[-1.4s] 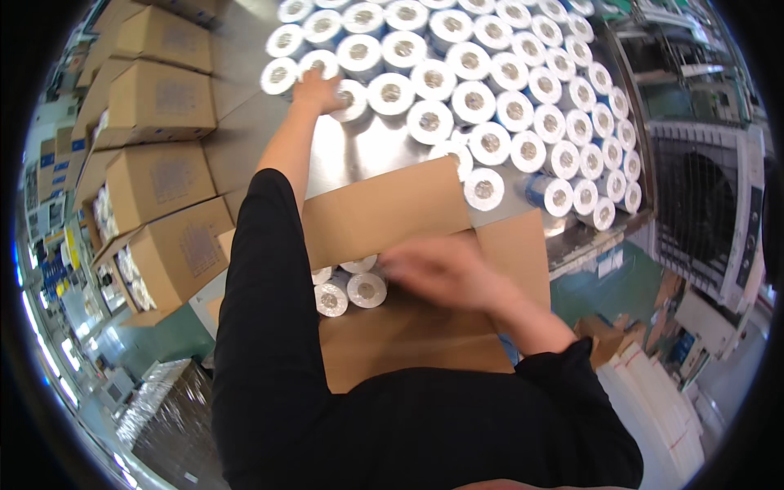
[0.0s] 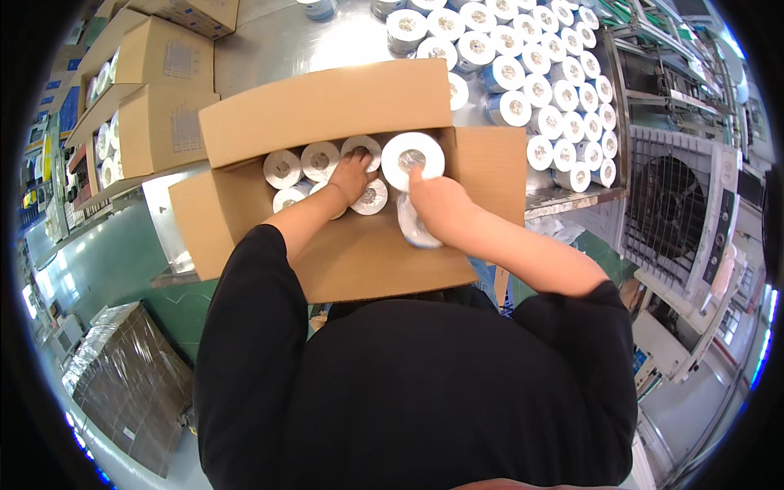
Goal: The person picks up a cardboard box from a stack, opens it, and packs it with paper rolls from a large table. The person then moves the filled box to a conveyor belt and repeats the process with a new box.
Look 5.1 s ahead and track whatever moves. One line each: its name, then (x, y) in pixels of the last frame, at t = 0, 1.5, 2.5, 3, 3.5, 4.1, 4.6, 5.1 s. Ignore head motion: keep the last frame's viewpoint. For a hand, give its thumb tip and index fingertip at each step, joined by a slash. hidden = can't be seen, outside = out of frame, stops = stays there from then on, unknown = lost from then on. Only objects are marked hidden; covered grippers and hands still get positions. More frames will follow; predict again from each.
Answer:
pair of paper rolls: (416, 186) (424, 162) (424, 162) (424, 162) (424, 162) hidden hidden hidden
pair of paper rolls: hidden outside (277, 178) (277, 178) (277, 178) (277, 178) hidden hidden
pair of paper rolls: hidden (620, 150) (328, 182) stops
pair of paper rolls: hidden hidden (394, 7) (369, 12) (381, 183) (368, 175) (407, 170) (407, 170)
pair of paper rolls: hidden hidden (537, 103) (523, 126) (587, 114) (412, 173) (453, 173) (453, 173)
pair of paper rolls: hidden hidden hidden hidden (451, 42) (451, 42) (440, 44) (437, 54)
pair of paper rolls: hidden hidden hidden hidden hidden (529, 78) (521, 74) (506, 79)
left hand: (367, 185)/(376, 169) (327, 1)/(338, 0) (379, 30)/(390, 4) (359, 13)/outside (359, 191)/(362, 172) (383, 172)/(388, 159) (439, 59)/(433, 34) (441, 61)/(435, 46)
right hand: (431, 211)/(422, 171) (607, 181)/(633, 172) (546, 111)/(548, 107) (506, 122)/(539, 135) (577, 139)/(603, 127) (417, 188)/(415, 160) (505, 93)/(524, 88) (498, 89)/(514, 75)

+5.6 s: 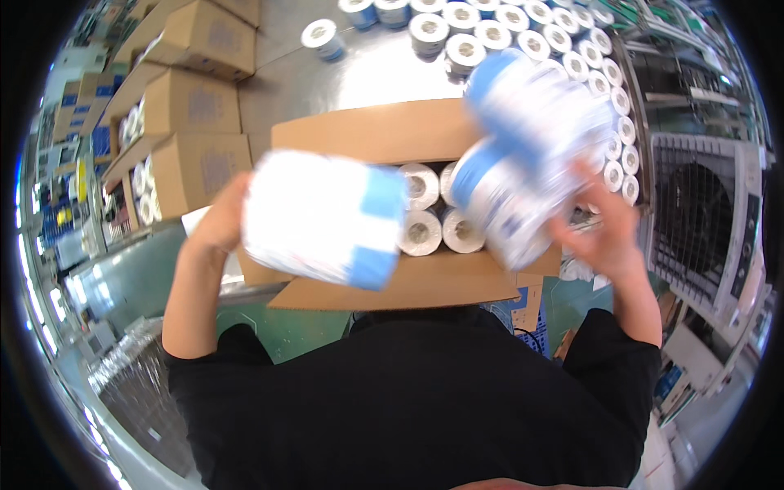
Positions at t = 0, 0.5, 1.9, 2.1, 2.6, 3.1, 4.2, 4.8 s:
cardboard box: (398, 208) (398, 208) (398, 208) (398, 208) (398, 208) (398, 208) (395, 167) (336, 206)
pair of paper rolls: (325, 218) (306, 236) (300, 229) (300, 229) (300, 229) (300, 229) hidden hidden
pair of paper rolls: (529, 153) (360, 233) (338, 250) (338, 250) (338, 250) (338, 250) (338, 250) hidden
pair of paper rolls: hidden hidden (413, 211) (409, 213) (419, 203) (419, 203) (413, 176) hidden
pair of paper rolls: hidden hidden (513, 169) (494, 227) (478, 201) (475, 204) hidden hidden
left hand: (291, 194)/(301, 178) (324, 190)/(333, 173) (421, 232)/(423, 205) (416, 232)/(422, 210) (422, 225)/(434, 202) (417, 225)/(430, 198) (354, 157)/(330, 127) (336, 237)/(288, 221)
right hand: (552, 216)/(569, 153) (385, 227)/(379, 194) (545, 222)/(557, 157) (501, 256)/(493, 204) (479, 228)/(481, 180) (458, 205)/(461, 170) (481, 193)/(504, 170) (400, 188)/(413, 154)

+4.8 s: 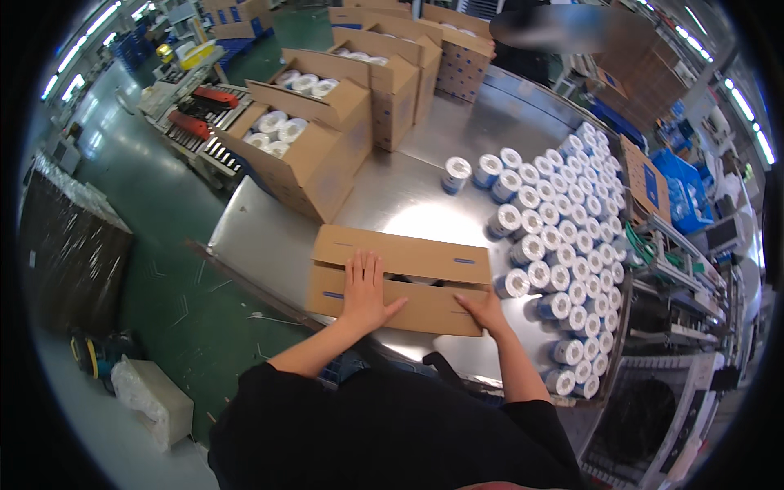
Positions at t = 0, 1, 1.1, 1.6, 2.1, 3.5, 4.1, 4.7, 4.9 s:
cardboard box: (402, 282) (297, 242) stops
cardboard box: hidden hidden hidden outside outside hidden (542, 321) (520, 347) (510, 343)
left hand: (405, 297)/(385, 261) (221, 104)/(223, 112) (212, 114)/(219, 118) (173, 293)/(184, 281) (259, 480)/(244, 483) unknown
right hand: (460, 299)/(473, 286) (333, 417)/(298, 347) (394, 433)/(344, 380) outside outside (499, 408)/(489, 384) (622, 351)/(628, 344) (600, 384)/(618, 370) (580, 389)/(609, 368)

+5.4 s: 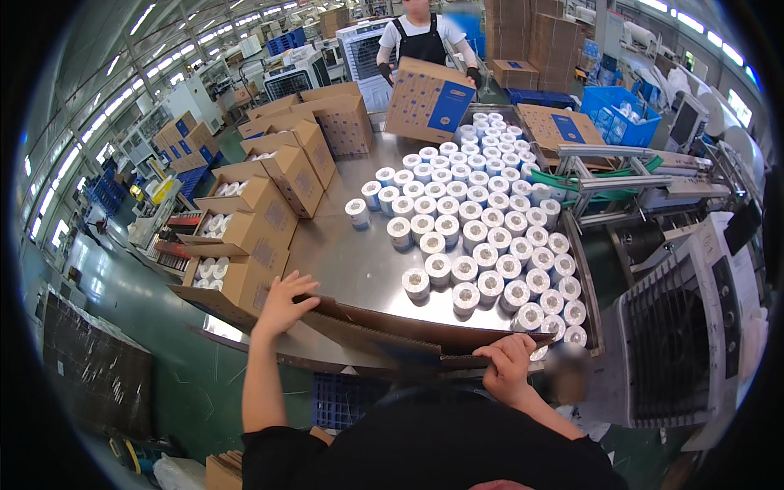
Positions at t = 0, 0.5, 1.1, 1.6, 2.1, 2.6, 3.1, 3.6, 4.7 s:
cardboard box: (410, 341) (382, 310) (402, 304) (406, 317) (337, 299) (444, 312) (422, 308) (405, 322) (387, 327)
left hand: (316, 302)/(313, 286) (337, 321)/(315, 320) (381, 301)/(363, 312) (352, 282)/(347, 271) (261, 270)/(280, 272) (359, 311)/(367, 311) (335, 276)/(337, 282) (338, 300)/(328, 298) (408, 277)/(389, 280)
right hand: (497, 359)/(483, 354) (440, 329)/(444, 333) (467, 272)/(483, 249) (478, 298)/(490, 275) (429, 331)/(420, 337) (354, 320)/(365, 332) (512, 330)/(524, 316) (474, 333)/(480, 333) (529, 341)/(540, 334)

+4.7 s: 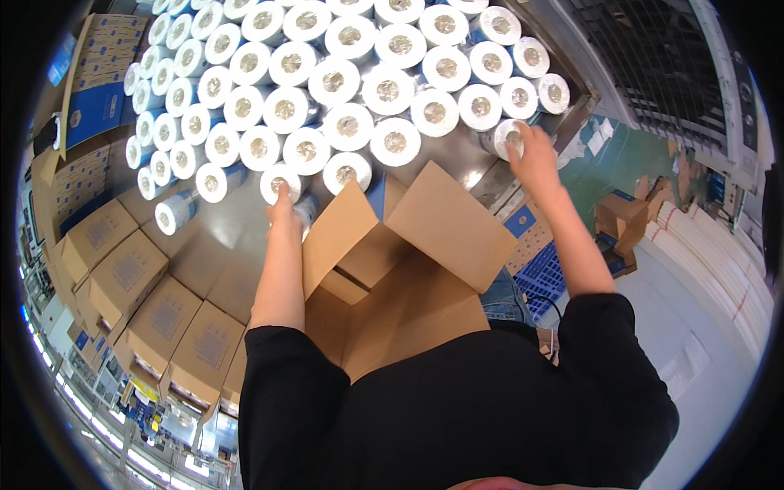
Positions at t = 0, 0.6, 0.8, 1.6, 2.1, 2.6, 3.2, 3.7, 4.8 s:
pair of paper rolls: (288, 198) (289, 193) (277, 203) (323, 304) (316, 314) stops
pair of paper rolls: (514, 120) (519, 119) (520, 121) (366, 277) (326, 294) stops
pair of paper rolls: hidden hidden hidden (213, 170) (211, 170) (224, 156) (358, 279) hidden (360, 263)
pair of paper rolls: hidden hidden hidden (413, 144) (413, 144) (432, 136) (486, 111) (364, 357) (362, 251)
left hand: (285, 180)/(274, 197) (290, 180)/(275, 203) (261, 203)/(261, 212) (333, 306)/(330, 299) (240, 180)/(229, 159) (218, 165)/(205, 153) (364, 291)/(355, 275) (393, 254)/(386, 237) (332, 189)/(330, 164)
right hand: (506, 147)/(513, 125) (515, 135)/(520, 104) (519, 134)/(525, 104) (363, 299)/(355, 282) (322, 331)/(307, 323) (425, 159)/(456, 123) (500, 137)/(513, 100) (421, 373)/(381, 369) (375, 147)/(407, 107)

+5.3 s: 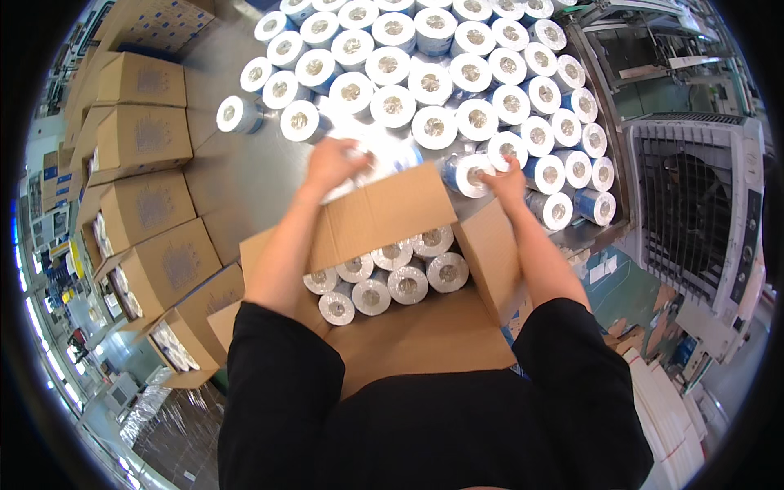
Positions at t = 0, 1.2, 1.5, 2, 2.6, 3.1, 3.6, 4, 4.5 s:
pair of paper rolls: (370, 157) (299, 318) (299, 318) (299, 318) (299, 318) (299, 318) hidden hidden hidden
pair of paper rolls: (486, 163) (333, 297) (333, 297) (333, 297) (333, 297) (333, 297) (333, 297) (333, 297) hidden
pair of paper rolls: hidden (287, 124) (300, 101) (265, 143) (368, 283) stops
pair of paper rolls: hidden (439, 136) (458, 125) (453, 139) (388, 321) (403, 255) (403, 267) (403, 267) hidden
pair of paper rolls: hidden hidden hidden hidden hidden (386, 121) (370, 106) (345, 105) (270, 354)
pair of paper rolls: hidden hidden hidden hidden hidden (551, 219) (533, 196) (531, 200) (357, 349)
left hand: (367, 160)/(358, 149) (281, 149)/(280, 121) (308, 118)/(308, 95) (237, 162)/(238, 154) (397, 282)/(393, 253) (366, 249)/(367, 235) (385, 119)/(373, 96) (321, 101)/(312, 100) (272, 356)/(264, 338)
right hand: (483, 174)/(505, 158) (364, 292)/(348, 264) (454, 143)/(484, 133) (448, 149)/(475, 131) (452, 333)/(424, 296) (412, 276)/(409, 260) (516, 199)/(546, 206) (532, 203)/(554, 198) (408, 358)/(381, 315)

